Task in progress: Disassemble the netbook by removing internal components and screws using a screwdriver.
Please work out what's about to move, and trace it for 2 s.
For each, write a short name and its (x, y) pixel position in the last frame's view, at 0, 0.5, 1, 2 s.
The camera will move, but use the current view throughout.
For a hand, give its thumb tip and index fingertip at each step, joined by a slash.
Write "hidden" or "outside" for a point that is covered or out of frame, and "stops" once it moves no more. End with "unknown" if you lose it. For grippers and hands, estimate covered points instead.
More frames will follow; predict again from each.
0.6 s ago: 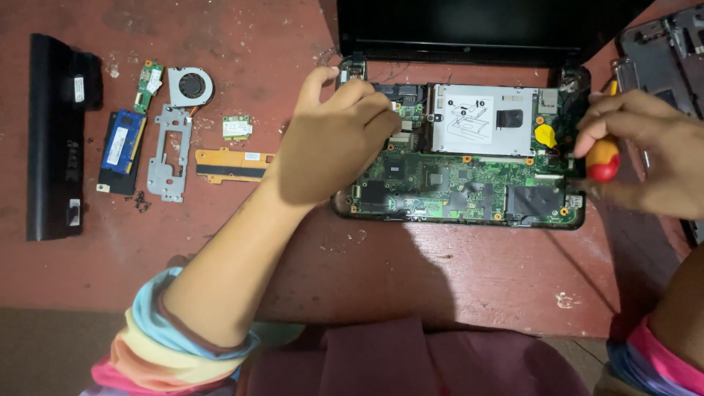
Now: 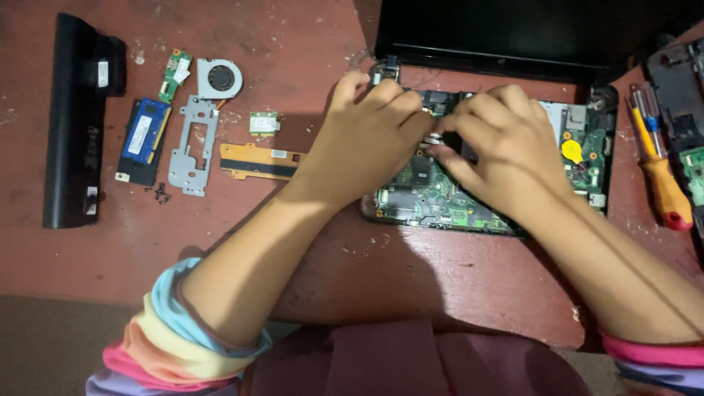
small white ribbon connector: (433, 139) (432, 133) (438, 130) (255, 70)
left hand: (409, 118)/(413, 127) (410, 124)/(414, 126) (430, 134)/(424, 129) (238, 70)/(236, 74)
right hand: (433, 153)/(439, 128) (440, 135)/(442, 133) (447, 125)/(450, 128) (469, 110)/(465, 115)

